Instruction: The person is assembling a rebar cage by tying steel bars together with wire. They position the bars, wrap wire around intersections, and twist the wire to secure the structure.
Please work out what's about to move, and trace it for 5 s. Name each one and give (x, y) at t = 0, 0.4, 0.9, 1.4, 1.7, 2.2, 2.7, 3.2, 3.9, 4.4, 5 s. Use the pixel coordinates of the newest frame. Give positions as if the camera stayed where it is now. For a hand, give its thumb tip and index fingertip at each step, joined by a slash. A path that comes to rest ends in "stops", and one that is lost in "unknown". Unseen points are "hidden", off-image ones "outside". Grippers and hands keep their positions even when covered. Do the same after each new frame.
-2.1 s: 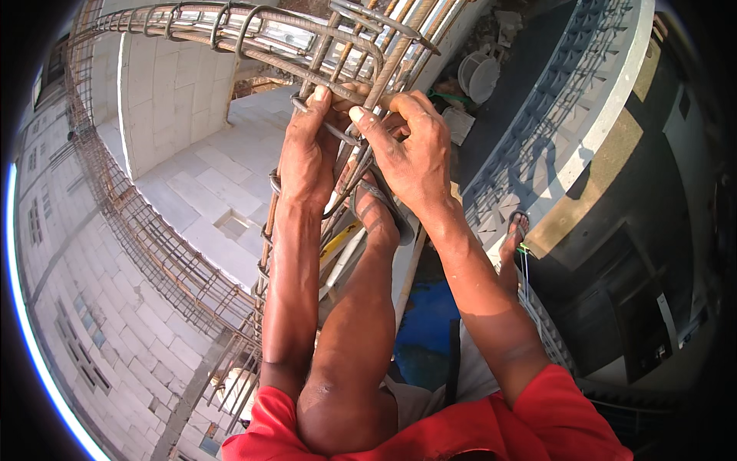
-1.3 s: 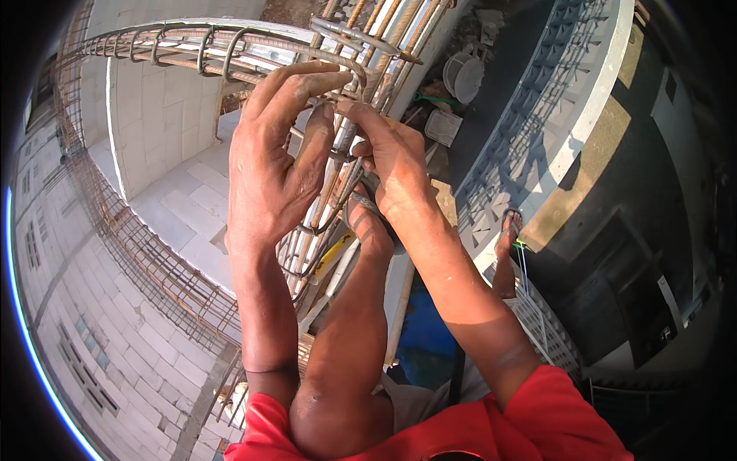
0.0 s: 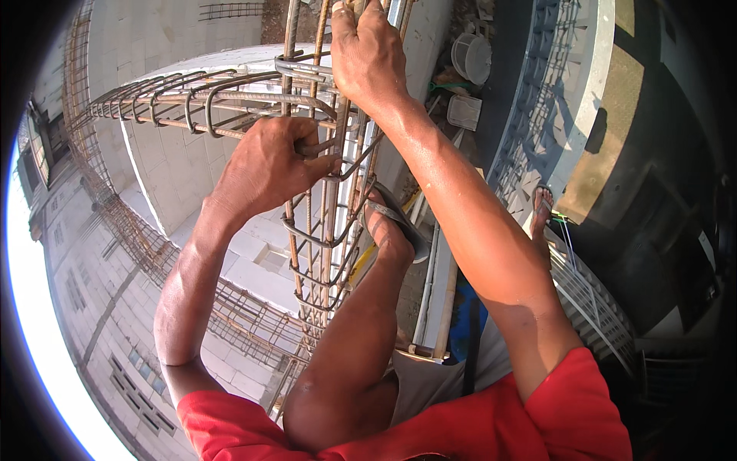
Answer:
short rebar cage with hooked bar ends: (213, 104) (196, 105) (155, 115) (161, 106) (163, 111) (159, 115) (205, 120) (243, 138) (221, 147) (233, 144) (200, 143)
left hand: (330, 161)/(297, 161) (334, 168)/(299, 172) (333, 164)/(318, 164) (347, 171)/(317, 169) (346, 174)/(325, 170) (347, 168)/(322, 168) (352, 157)/(334, 156) (334, 155)/(316, 150) (326, 150)/(320, 146) (328, 136)/(321, 141) (301, 140)/(301, 152)
right hand: (336, 10)/(355, 18) (349, 13)/(359, 23) outside outside/(373, 0) outside/(377, 1) outside outside (292, 108)/(305, 90) (307, 111)/(317, 101) (297, 118)/(316, 106) (291, 115)/(308, 109)

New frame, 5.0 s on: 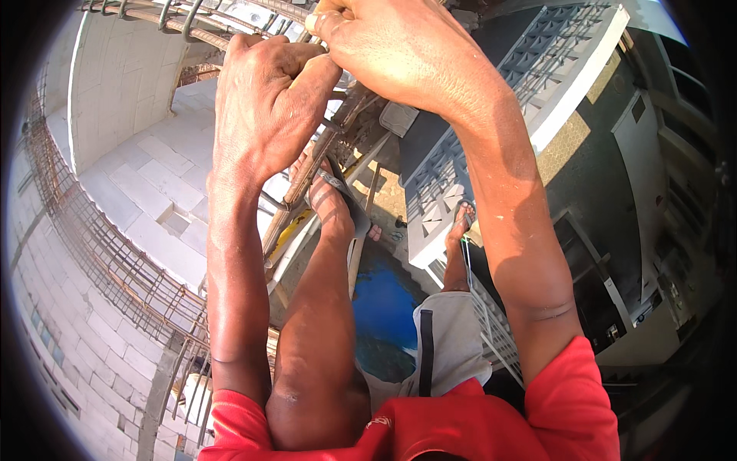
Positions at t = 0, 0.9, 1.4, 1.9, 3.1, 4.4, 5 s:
short rebar cage with hooked bar ends: (196, 16) (184, 19) (187, 19) (196, 13) hidden hidden (230, 47)
left hand: (328, 62)/(306, 80) (328, 75)/(312, 99) (333, 75)/(329, 82) (332, 73)/(322, 86) (327, 79)/(322, 75) (266, 60)/(298, 72) (266, 61)/(301, 75)
right hand: (336, 28)/(344, 35) (336, 23)/(350, 33) (335, 30)/(343, 34) (345, 40)/(350, 41) (321, 18)/(330, 45) (319, 12)/(319, 43) (311, 23)/(318, 57)

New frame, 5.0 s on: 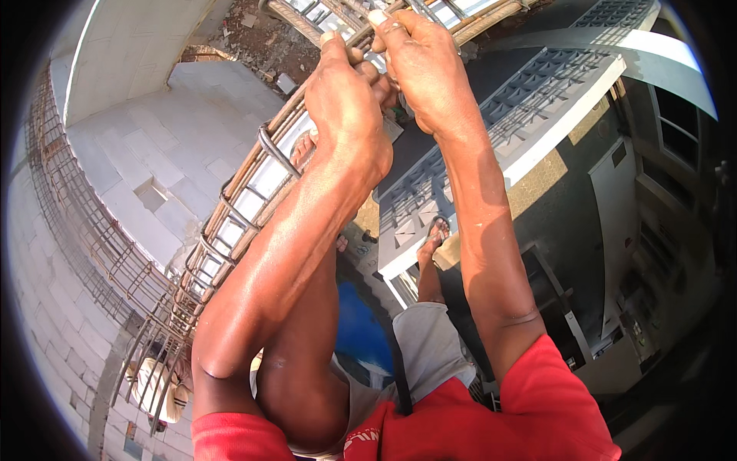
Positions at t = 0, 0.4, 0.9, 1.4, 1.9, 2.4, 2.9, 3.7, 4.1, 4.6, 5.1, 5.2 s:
short rebar cage with hooked bar ends: (305, 14) (330, 43) (331, 32) (376, 59) (375, 64) (377, 73) (286, 10) (376, 81) outside outside (323, 6) (323, 6)
left hand: (332, 37)/(359, 57) (339, 39)/(367, 55) (355, 46)/(354, 60) (379, 39)/outside (373, 28)/outside (379, 25)/outside (373, 33)/(381, 18) (381, 44)/(387, 17) (402, 32)/(392, 17) (397, 28)/(387, 20) outside outside
right hand: (381, 18)/(373, 47) (379, 24)/(374, 48) (383, 37)/(386, 37) (410, 75)/(446, 7) (394, 84)/(438, 12) (427, 87)/(444, 10) (406, 93)/(441, 11) (421, 67)/(438, 5) (387, 99)/(420, 75) (400, 68)/(404, 68) (423, 87)/(418, 72) (408, 95)/(402, 79)

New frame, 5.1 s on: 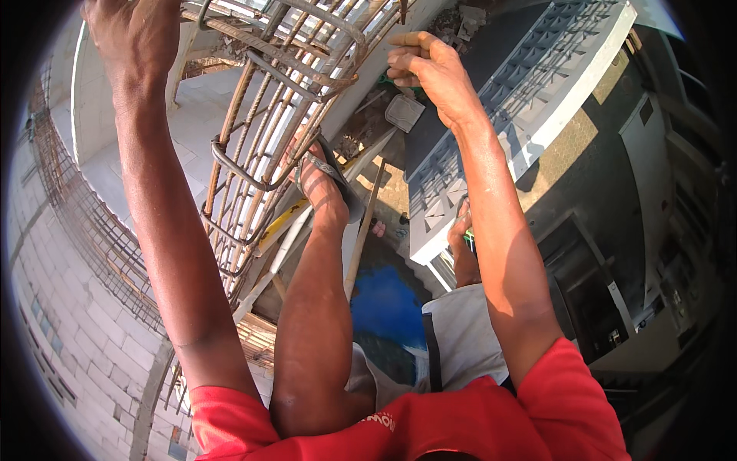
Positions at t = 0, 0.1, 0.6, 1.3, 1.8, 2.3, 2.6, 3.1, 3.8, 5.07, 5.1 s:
short rebar cage with hooked bar ends: (213, 14) (213, 14) outside outside outside outside outside outside outside outside outside
left hand: outside outside (135, 3)/(139, 5) outside/(143, 3) outside/(136, 2) outside/(141, 1) (145, 2)/(144, 13) (146, 1)/outside (204, 102)/(210, 102) (269, 29)/(270, 23) (269, 29)/(272, 23)
right hand: (397, 54)/(390, 39) (385, 67)/(376, 52) (352, 71)/(361, 59) (370, 45)/(357, 49) (373, 32)/(356, 34) (372, 37)/(360, 45) (374, 42)/(362, 48) (510, 59)/(500, 56) (328, 67)/outside (343, 78)/outside (344, 81)/(342, 2)

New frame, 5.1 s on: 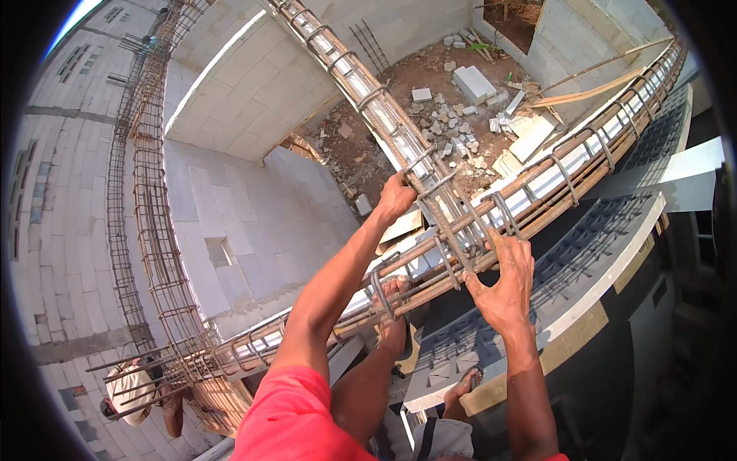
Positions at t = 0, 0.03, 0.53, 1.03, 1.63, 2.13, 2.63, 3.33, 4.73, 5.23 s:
short rebar cage with hooked bar ends: (378, 106) (378, 106) (401, 138) (429, 164) (416, 154) (420, 155) (418, 147) (407, 138) (406, 126) (415, 137)
left hand: (415, 189)/(414, 182) (415, 190)/(416, 183) (415, 177)/(410, 178) (418, 219)/(404, 203) (429, 194)/(420, 193) (430, 191)/(431, 193) (423, 184)/(426, 185) (413, 175)/(417, 175) (397, 168)/(402, 178) (409, 181)/(413, 190)
right hand: (471, 273)/(494, 228) (471, 275)/(493, 230) (495, 257)/(505, 229) (519, 255)/(526, 242) (463, 248)/(470, 237) (462, 243)/(473, 233) (459, 236)/(468, 230) (469, 243)/(467, 235) (460, 246)/(450, 244) (460, 243)/(454, 248)

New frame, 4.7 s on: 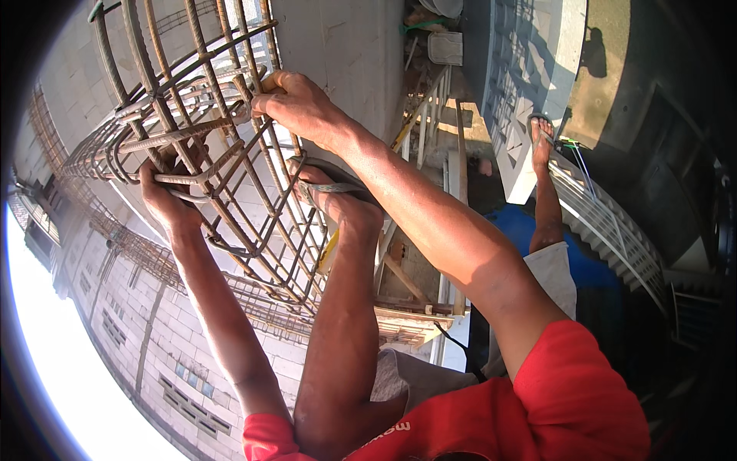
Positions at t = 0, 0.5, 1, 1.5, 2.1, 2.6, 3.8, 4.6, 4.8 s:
short rebar cage with hooked bar ends: (115, 152) (120, 149) (121, 158) (139, 151) (138, 153) (135, 153) (127, 166) (147, 250) (147, 250)
left hand: (149, 164)/(167, 149) (156, 159)/(177, 142) (170, 142)/(199, 134) (170, 134)/(203, 138) (165, 133)/(201, 135) (163, 132)/(201, 132) (155, 131)/(207, 144) (284, 298)/(288, 293) (285, 303)/(291, 294)
right hand: (251, 103)/(257, 105) (247, 103)/(265, 101) (224, 65)/(246, 56) (259, 25)/(263, 21) (273, 4)/(275, 12) (271, 21)/(279, 24) (193, 58)/(209, 80) (186, 35)/(227, 20) (189, 24)/(231, 5)

